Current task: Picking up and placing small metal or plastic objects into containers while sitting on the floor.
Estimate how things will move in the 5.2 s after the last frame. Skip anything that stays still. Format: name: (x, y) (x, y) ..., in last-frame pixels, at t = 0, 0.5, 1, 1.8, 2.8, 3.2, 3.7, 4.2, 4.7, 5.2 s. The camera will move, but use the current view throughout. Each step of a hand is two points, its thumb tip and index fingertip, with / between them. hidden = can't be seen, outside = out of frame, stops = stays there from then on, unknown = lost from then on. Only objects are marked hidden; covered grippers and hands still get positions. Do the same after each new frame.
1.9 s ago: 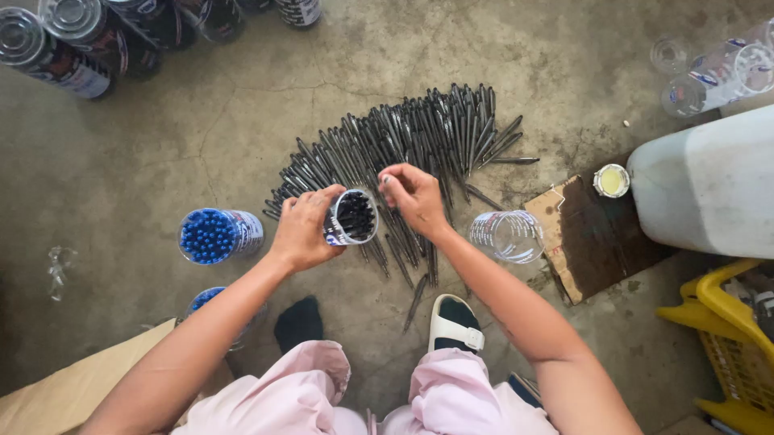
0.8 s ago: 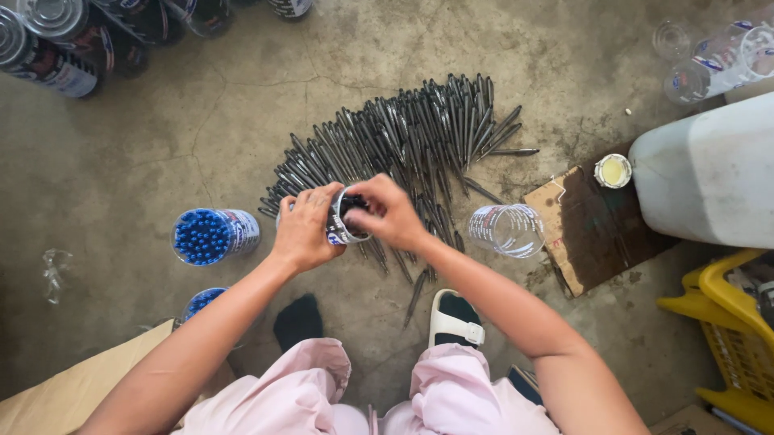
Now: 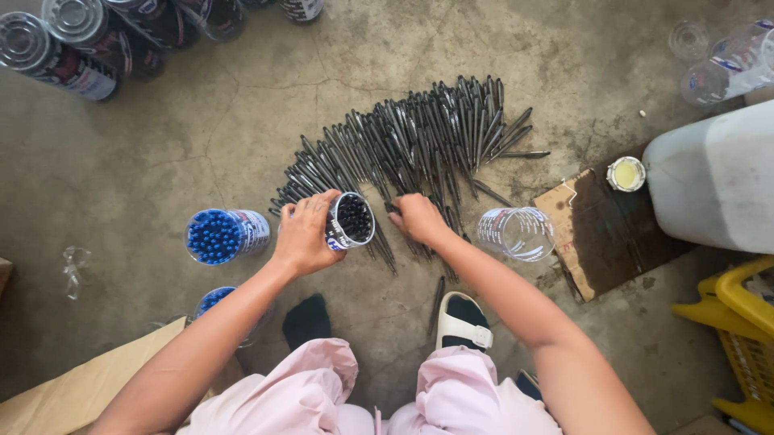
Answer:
small bunch of black pens: (394, 208) (399, 190) (369, 169) (362, 206) hidden hidden hidden hidden hidden hidden
small bunch of black pens: hidden hidden hidden hidden hidden hidden hidden (402, 193) (422, 158) (372, 191)
left hand: (341, 248)/(337, 194) (339, 245)/(331, 192) (349, 235)/(329, 177) (356, 241)/(344, 183) (340, 243)/(324, 186) (340, 253)/(323, 193) (343, 249)/(325, 189) (339, 242)/(321, 184) (340, 239)/(325, 182) (347, 240)/(340, 180)
right hand: (391, 216)/(396, 209) (391, 189)/(396, 180) (387, 151)/(386, 145) (360, 195)/(358, 188) (389, 201)/(400, 200) (391, 193)/(389, 191) (393, 212)/(385, 178) (400, 205)/(399, 187) (445, 150)/(451, 137) (367, 188)/(372, 179)

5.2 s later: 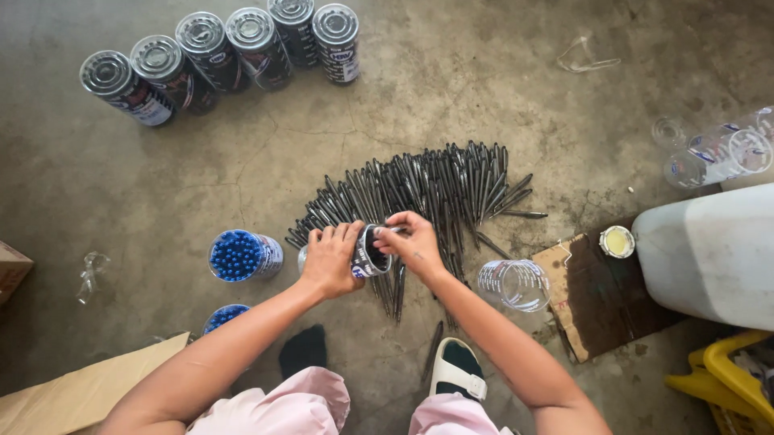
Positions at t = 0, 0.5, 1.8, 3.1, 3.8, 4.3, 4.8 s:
clear labeled tub of black pens: (368, 251) (368, 253) (360, 256) (362, 268) (366, 263) (346, 248) (351, 255)
pair of black pens: hidden hidden (416, 222) (374, 262) hidden hidden hidden
left hand: (358, 277)/(358, 222) (361, 279)/(359, 226) (356, 284)/(352, 230) (363, 295)/(370, 237) (357, 289)/(364, 235) (342, 275)/(337, 219) (345, 281)/(343, 228)
right hand: (381, 231)/(387, 223) (389, 232)/(386, 229) (447, 210)/(446, 199) (366, 272)/(365, 262) (405, 244)/(405, 243) (374, 284)/(382, 258) (385, 287)/(387, 272)

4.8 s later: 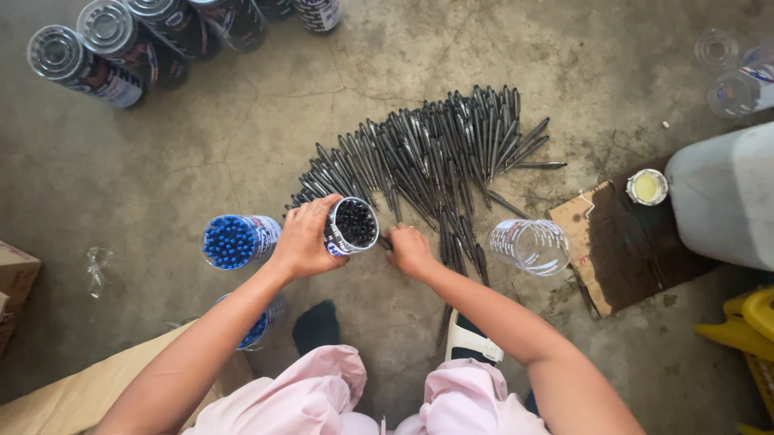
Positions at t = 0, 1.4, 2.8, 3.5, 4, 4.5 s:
clear labeled tub of black pens: (350, 227) (356, 237) (361, 235) (357, 241) (365, 237) (364, 236)
left hand: (345, 254)/(338, 199) (350, 265)/(346, 207) (359, 267)/(352, 206) (354, 272)/(352, 209) (364, 268)/(353, 226) (364, 266)/(350, 225)
right hand: (391, 254)/(392, 238) (420, 219)/(419, 210) (373, 232)/(363, 214) (396, 227)/(392, 198) (398, 198)/(398, 198) (424, 176)/(424, 169)

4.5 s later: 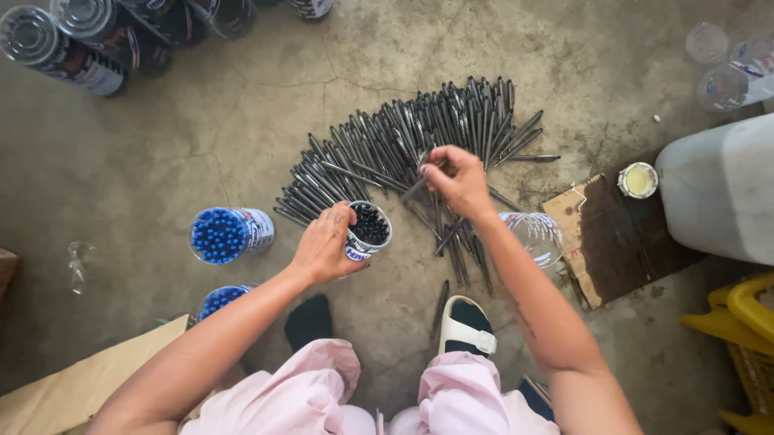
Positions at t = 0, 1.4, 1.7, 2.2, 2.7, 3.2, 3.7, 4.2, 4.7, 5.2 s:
black pen: (415, 187) (379, 219) hidden hidden hidden hidden hidden hidden hidden hidden
black pen: hidden hidden hidden (418, 200) (378, 207) hidden hidden hidden hidden hidden
black pen: hidden hidden hidden hidden hidden hidden (413, 185) (375, 227) hidden hidden
right hand: (426, 170)/(427, 163) (389, 204)/(386, 180) (392, 199)/(385, 186) (418, 216)/(416, 179) (385, 211)/(394, 171) (400, 200)/(396, 188) (415, 189)/(430, 144) (374, 232)/(370, 217) (417, 165)/(426, 134) (437, 159)/(439, 146)

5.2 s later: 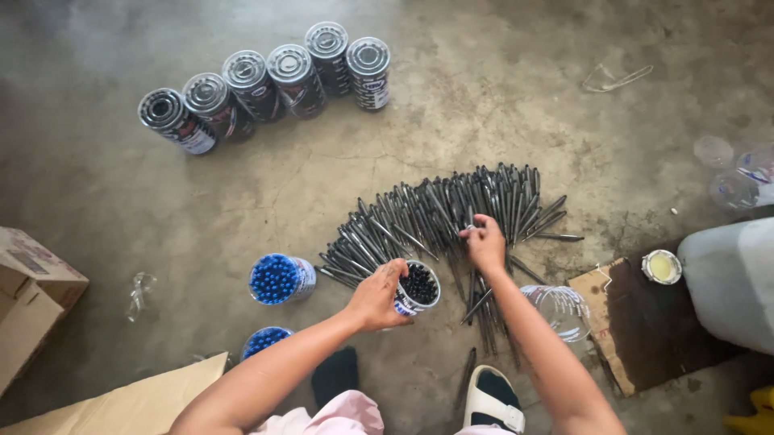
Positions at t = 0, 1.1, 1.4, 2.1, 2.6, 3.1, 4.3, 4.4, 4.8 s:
black pen: hidden hidden hidden hidden (448, 239) (417, 261) hidden hidden hidden
left hand: (411, 318)/(405, 274) (414, 318)/(403, 258) (415, 308)/(400, 265) (417, 311)/(410, 269) (419, 312)/(413, 267) (417, 309)/(409, 261) stops
right hand: (474, 228)/(475, 217) (421, 285)/(411, 267) (408, 303)/(401, 275) (479, 244)/(488, 212) (445, 242)/(447, 216) (429, 266)/(420, 249) (470, 233)/(483, 233) (473, 232)/(482, 230) (477, 223)/(473, 218)

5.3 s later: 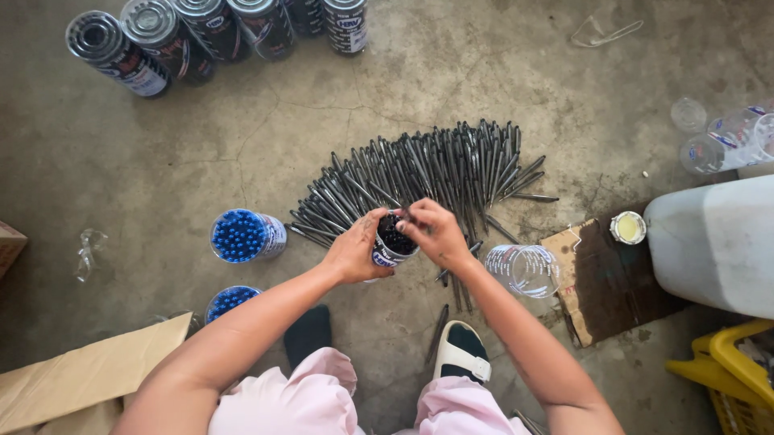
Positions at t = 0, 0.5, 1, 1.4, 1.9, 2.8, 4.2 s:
black pen: (405, 215) (429, 203) (409, 214) hidden hidden hidden hidden
left hand: (392, 272)/(385, 211) (389, 271)/(393, 204) (390, 272)/(395, 222) (391, 265)/(385, 205) (389, 270)/(388, 225) (387, 272)/(384, 224) (386, 267)/(381, 220)
right hand: (400, 229)/(401, 219) (420, 197)/(457, 153) (415, 203)/(424, 175) (387, 244)/(382, 219) (431, 224)/(439, 210) (400, 225)/(406, 202) (415, 209)/(430, 172)

